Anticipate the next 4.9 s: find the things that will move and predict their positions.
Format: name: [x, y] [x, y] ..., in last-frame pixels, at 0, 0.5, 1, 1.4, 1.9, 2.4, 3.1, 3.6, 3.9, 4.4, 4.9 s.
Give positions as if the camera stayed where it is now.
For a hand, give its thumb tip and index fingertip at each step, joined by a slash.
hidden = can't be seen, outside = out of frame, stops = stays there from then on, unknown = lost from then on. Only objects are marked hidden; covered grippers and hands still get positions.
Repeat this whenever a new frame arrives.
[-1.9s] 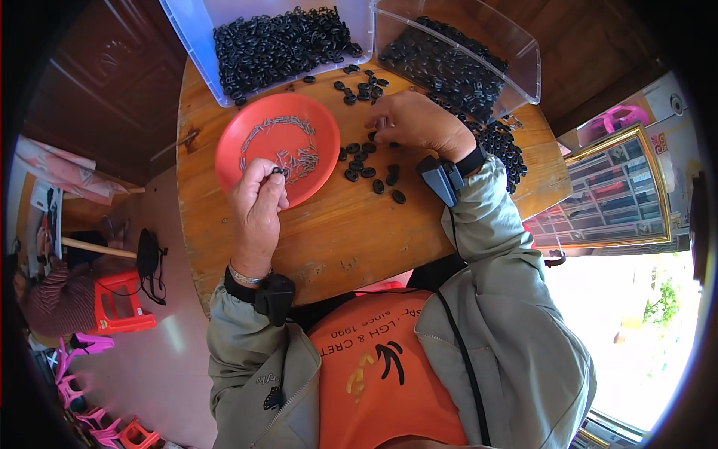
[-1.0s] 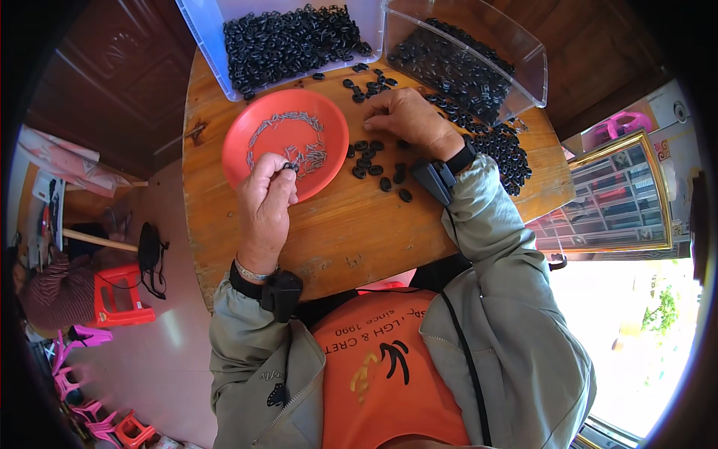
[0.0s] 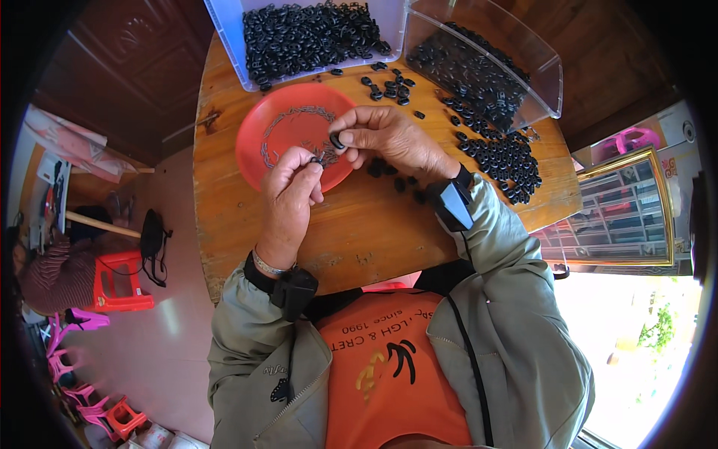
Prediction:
black oval plastic ring: [337, 140] [328, 153] [330, 153] [323, 155] [320, 154] [321, 153] [321, 152] [321, 158] [322, 159] hidden hidden
right hand: [343, 136]/[333, 134] [337, 153]/[325, 149] [339, 156]/[326, 148] [335, 159]/[322, 149] [328, 163]/[317, 151] [331, 159]/[318, 146] [328, 172]/[319, 148] [331, 170]/[318, 150] [329, 179]/[319, 154] stops

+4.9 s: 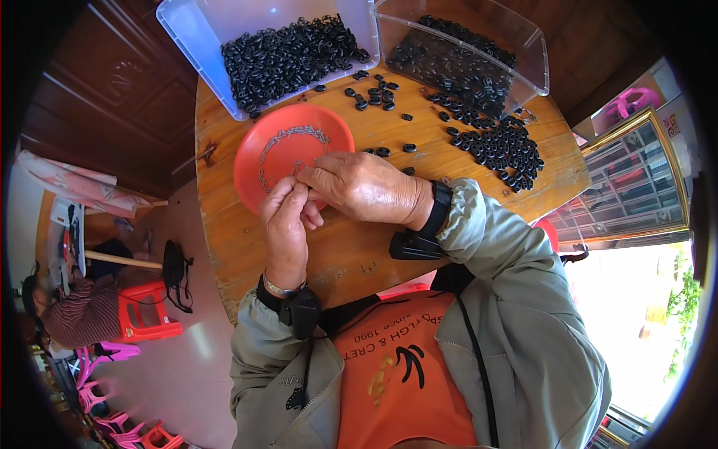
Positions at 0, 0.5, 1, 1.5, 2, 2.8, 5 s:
small black plastic clip piece: [406, 117] [406, 117] [406, 117] hidden hidden [272, 172] [264, 174]
left hand: [299, 183]/[315, 193] [296, 180]/[313, 186] [295, 182]/[309, 190] [299, 182]/[311, 188] [289, 177]/[302, 182] [267, 176]/[276, 182] [257, 179]/[267, 187]
right hand: [322, 198]/[305, 176] [370, 76]/[361, 55] [408, 104]/[409, 96] [403, 114]/[405, 112] [275, 168]/[272, 170] [285, 175]/[278, 169] [302, 161]/[301, 154]

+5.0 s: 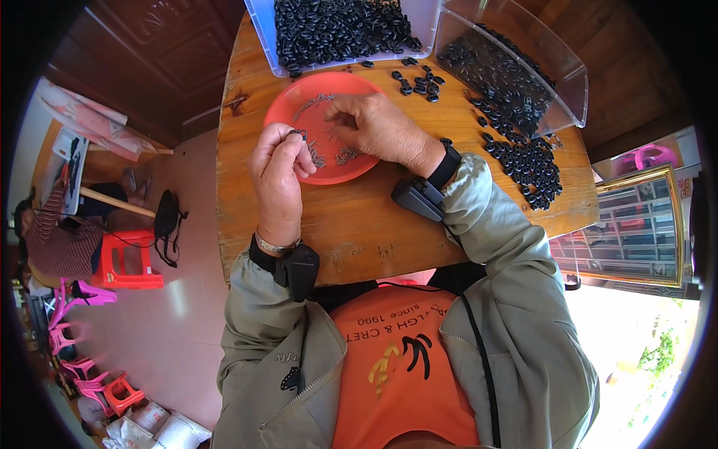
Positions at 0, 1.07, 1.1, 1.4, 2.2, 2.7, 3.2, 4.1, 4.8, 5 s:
small black plastic clip piece: [297, 134] [322, 142] [322, 142] [323, 147] [314, 142] [323, 144] [336, 149] [340, 153] stops
tiny metal spring: hidden [330, 140] [330, 140] [328, 140] [323, 141] [333, 144] [344, 150] [350, 151] [352, 152] hidden
black oval plastic ring: [445, 141] [445, 141] [445, 141] [445, 141] [443, 140] [408, 122] [355, 132] [362, 133] [355, 141] [353, 144]
left hand: [293, 135]/[302, 146] [324, 144]/[319, 149] [324, 144]/[318, 150] [328, 146]/[326, 155] [318, 143]/[321, 152] [326, 146]/[330, 155] [337, 153]/[339, 159] [339, 154]/[341, 165] stops
right hand: [339, 129]/[338, 123] [327, 130]/[328, 139] [326, 131]/[328, 139] [325, 136]/[334, 138] [449, 142]/[448, 133] [412, 129]/[404, 115] [363, 141]/[348, 125] [367, 132]/[363, 131] [363, 146]/[356, 139] [361, 150]/[352, 140]

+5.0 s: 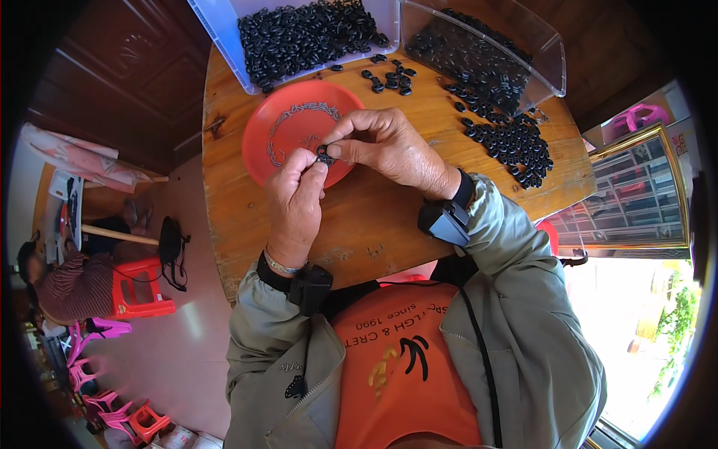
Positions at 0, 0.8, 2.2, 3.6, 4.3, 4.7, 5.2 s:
left hand: [319, 164]/[318, 175] [315, 161]/[318, 172] [312, 158]/[320, 169] [313, 154]/[321, 168] [312, 156]/[320, 166] [315, 157]/[323, 167] [327, 161]/[332, 167]
right hand: [335, 155]/[325, 147] [327, 170]/[317, 149] [331, 170]/[319, 147] [337, 166]/[319, 141] [429, 124]/[422, 115] [413, 169]/[405, 158] [376, 147]/[367, 142]

